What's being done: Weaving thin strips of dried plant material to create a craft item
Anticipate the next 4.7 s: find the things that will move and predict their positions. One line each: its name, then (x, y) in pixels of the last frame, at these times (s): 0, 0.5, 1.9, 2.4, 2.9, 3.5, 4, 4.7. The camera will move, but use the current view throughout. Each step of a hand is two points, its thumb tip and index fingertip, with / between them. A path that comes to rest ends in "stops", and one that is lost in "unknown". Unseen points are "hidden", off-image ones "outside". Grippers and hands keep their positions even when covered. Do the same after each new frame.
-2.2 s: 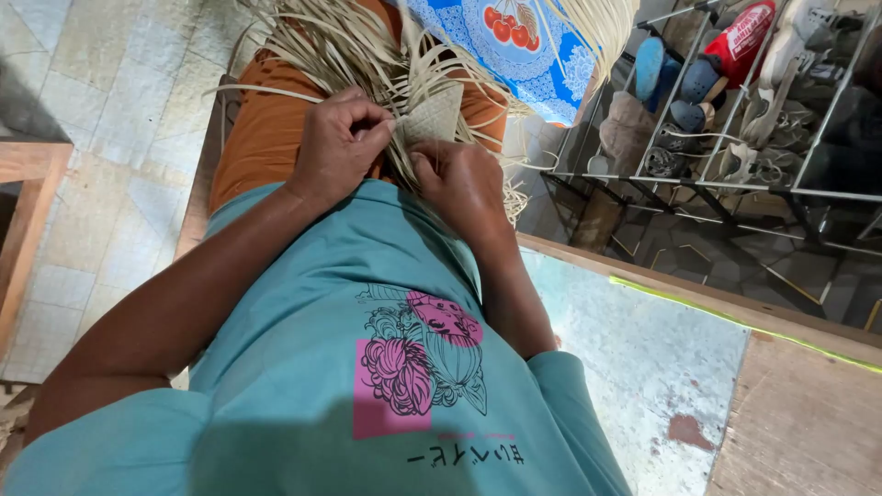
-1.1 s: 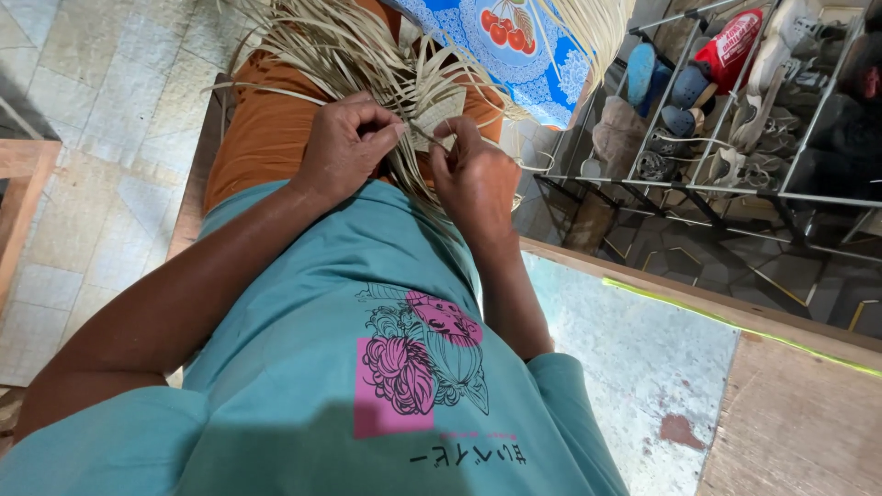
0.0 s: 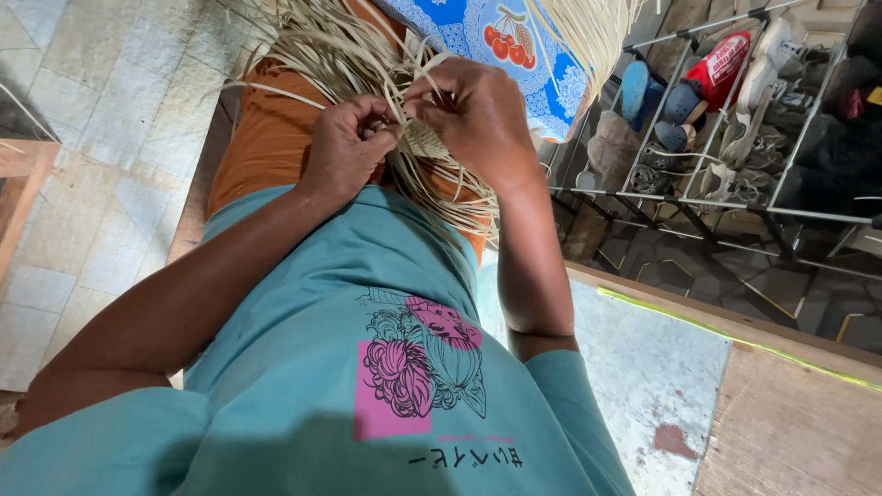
left hand: (400, 127)/(397, 126) (405, 126)/(405, 139) (401, 142)/(395, 154) (421, 136)/(394, 157) (412, 127)/(398, 141) (412, 123)/(404, 129) (425, 104)/(426, 105) (411, 121)/(396, 135)
right hand: (408, 107)/(405, 103) (396, 94)/(408, 105) (430, 103)/(439, 113) (415, 136)/(418, 131) (421, 112)/(422, 120) (542, 144)/(671, 104) (414, 185)/(434, 200) (420, 184)/(430, 203)

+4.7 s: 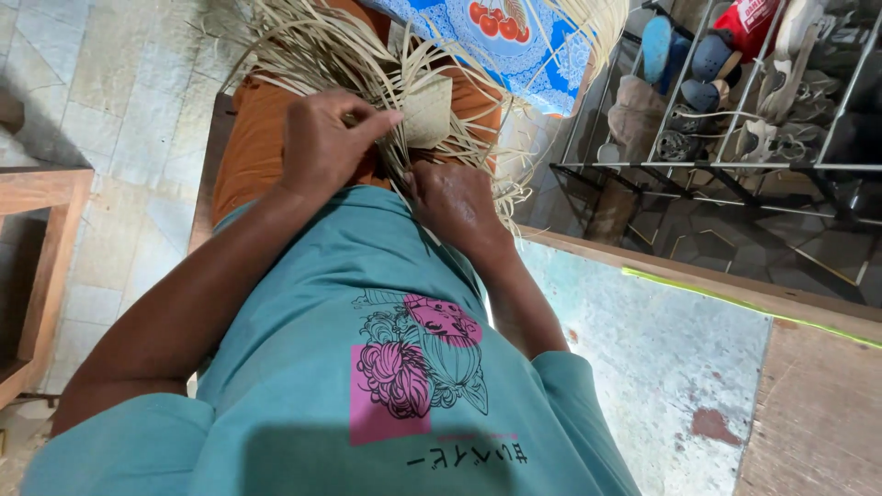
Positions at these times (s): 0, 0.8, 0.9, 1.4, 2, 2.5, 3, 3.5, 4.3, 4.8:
partly woven straw craft with loose strips: (423, 110) (416, 119) (416, 121) (434, 104) (417, 109) (441, 91) (424, 93) (421, 99) (416, 102) (386, 102)
left hand: (391, 111)/(378, 127) (402, 102)/(393, 94) (403, 100)/(391, 100) (422, 110)/(406, 107) (402, 104)/(368, 127) (415, 92)/(417, 94) (309, 75)/(297, 87) (386, 83)/(378, 90) (384, 92)/(379, 97) (375, 97)/(367, 104)
right hand: (410, 174)/(424, 193) (414, 107)/(401, 102) (409, 106)/(412, 105) (261, 182)/(265, 181) (434, 133)/(438, 70) (424, 122)/(450, 86) (407, 126)/(448, 75) (408, 135)/(449, 78) (436, 123)/(442, 83) (364, 80)/(369, 69)

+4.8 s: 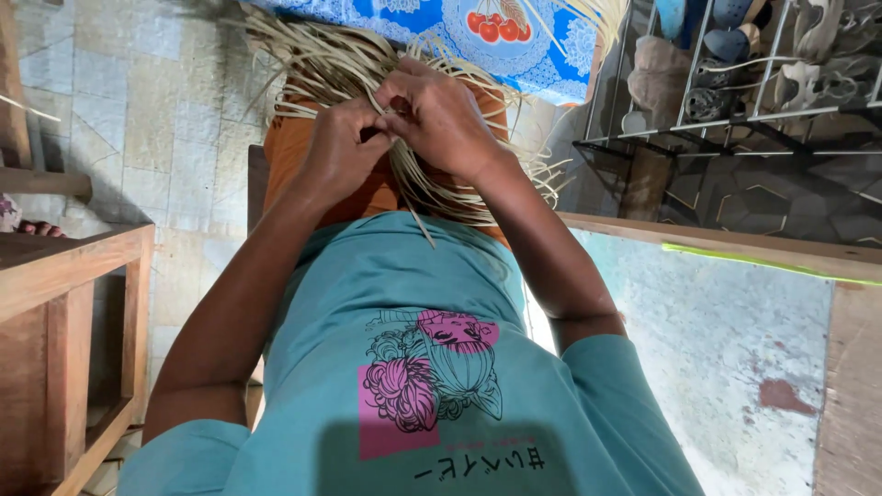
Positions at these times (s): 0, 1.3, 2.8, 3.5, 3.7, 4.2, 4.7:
partly woven straw craft with loose strips: (404, 135) (423, 110) (395, 134) (418, 123) (419, 122) (427, 130) (428, 130)
right hand: (381, 120)/(384, 111) (414, 168)/(426, 169) (378, 110)/(381, 117) (398, 176)/(415, 176) (401, 184)/(414, 191) (441, 159)/(467, 174) (408, 171)/(415, 177)

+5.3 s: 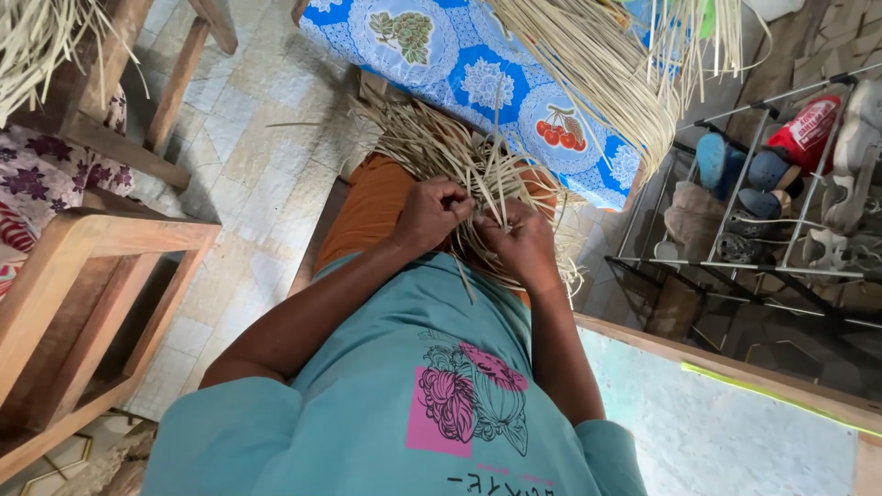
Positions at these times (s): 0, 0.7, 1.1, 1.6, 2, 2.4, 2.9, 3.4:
left hand: (472, 191)/(467, 200) (467, 194)/(465, 195) (471, 198)/(460, 207) (471, 194)/(456, 208) (469, 192)/(463, 198) (471, 185)/(461, 200) (485, 186)/(485, 174) (391, 35)/(397, 42)
right hand: (475, 221)/(480, 222) (482, 215)/(492, 222) (485, 168)/(479, 174) (480, 184)/(482, 180) (468, 174)/(471, 171) (490, 210)/(509, 206) (476, 243)/(494, 244) (478, 246)/(478, 264)

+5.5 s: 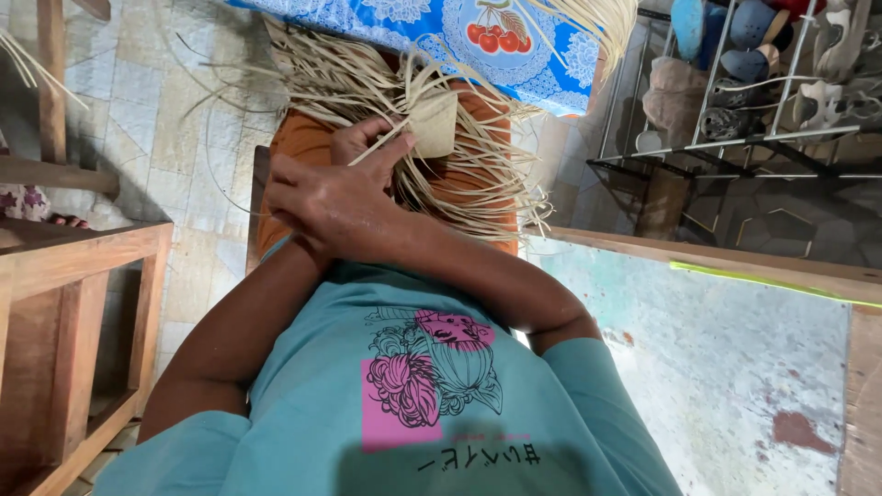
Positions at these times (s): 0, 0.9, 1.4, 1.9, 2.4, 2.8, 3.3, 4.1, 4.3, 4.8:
partly woven straw craft with loose strips: (430, 123) (417, 119) (417, 145) (409, 149) (409, 150) (389, 143) (384, 139) (411, 144) (415, 135) (416, 136)
left hand: (413, 122)/(403, 124) (353, 147)/(356, 163) (392, 135)/(382, 137) (381, 147)/(377, 145) (376, 142)/(368, 153) (370, 154)/(364, 166) (378, 151)/(375, 158) (381, 149)/(385, 154) stops
right hand: (332, 158)/(332, 143) (424, 149)/(430, 78) (405, 176)/(444, 115) (400, 177)/(439, 115) (403, 178)/(438, 114) (407, 154)/(385, 146) (374, 119)/(361, 126) (415, 184)/(417, 200) (407, 184)/(412, 198) (394, 185)/(399, 195)

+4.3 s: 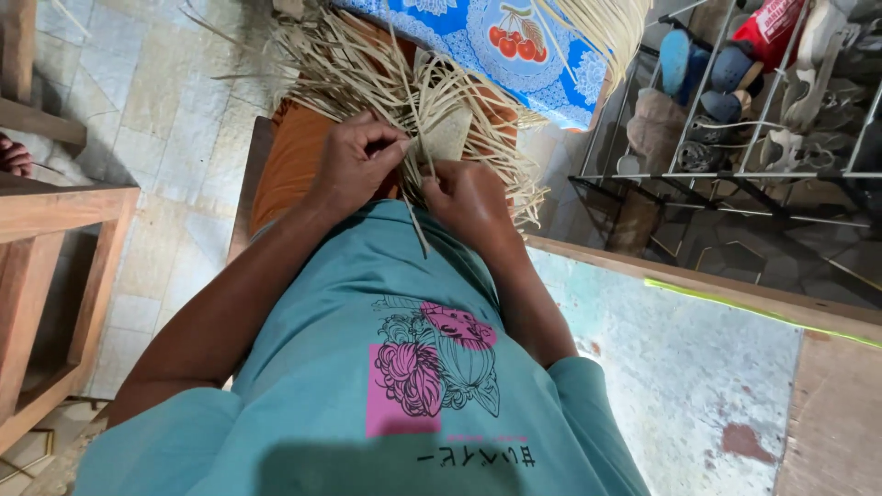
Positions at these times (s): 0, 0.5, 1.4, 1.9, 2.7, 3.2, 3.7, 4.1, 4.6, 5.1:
partly woven straw craft with loose strips: (441, 131) (443, 132) (417, 125) (441, 119) (445, 125) (428, 138) (431, 145) (419, 134) (442, 127) (442, 130)
left hand: (405, 135)/(409, 139) (407, 138)/(405, 141) (402, 129)/(403, 130) (408, 131)/(408, 142) (411, 134)/(408, 138) (410, 140)/(399, 152) (415, 137)/(401, 156) (410, 130)/(378, 154) (409, 127)/(410, 141) (423, 126)/(407, 126)
right hand: (426, 178)/(429, 193) (417, 177)/(420, 188) (407, 121)/(409, 130) (419, 164)/(434, 168) (426, 165)/(436, 183) (409, 107)/(420, 129) (416, 136)/(423, 132) (411, 111)/(420, 122) (433, 166)/(450, 170) (531, 115)/(642, 70)

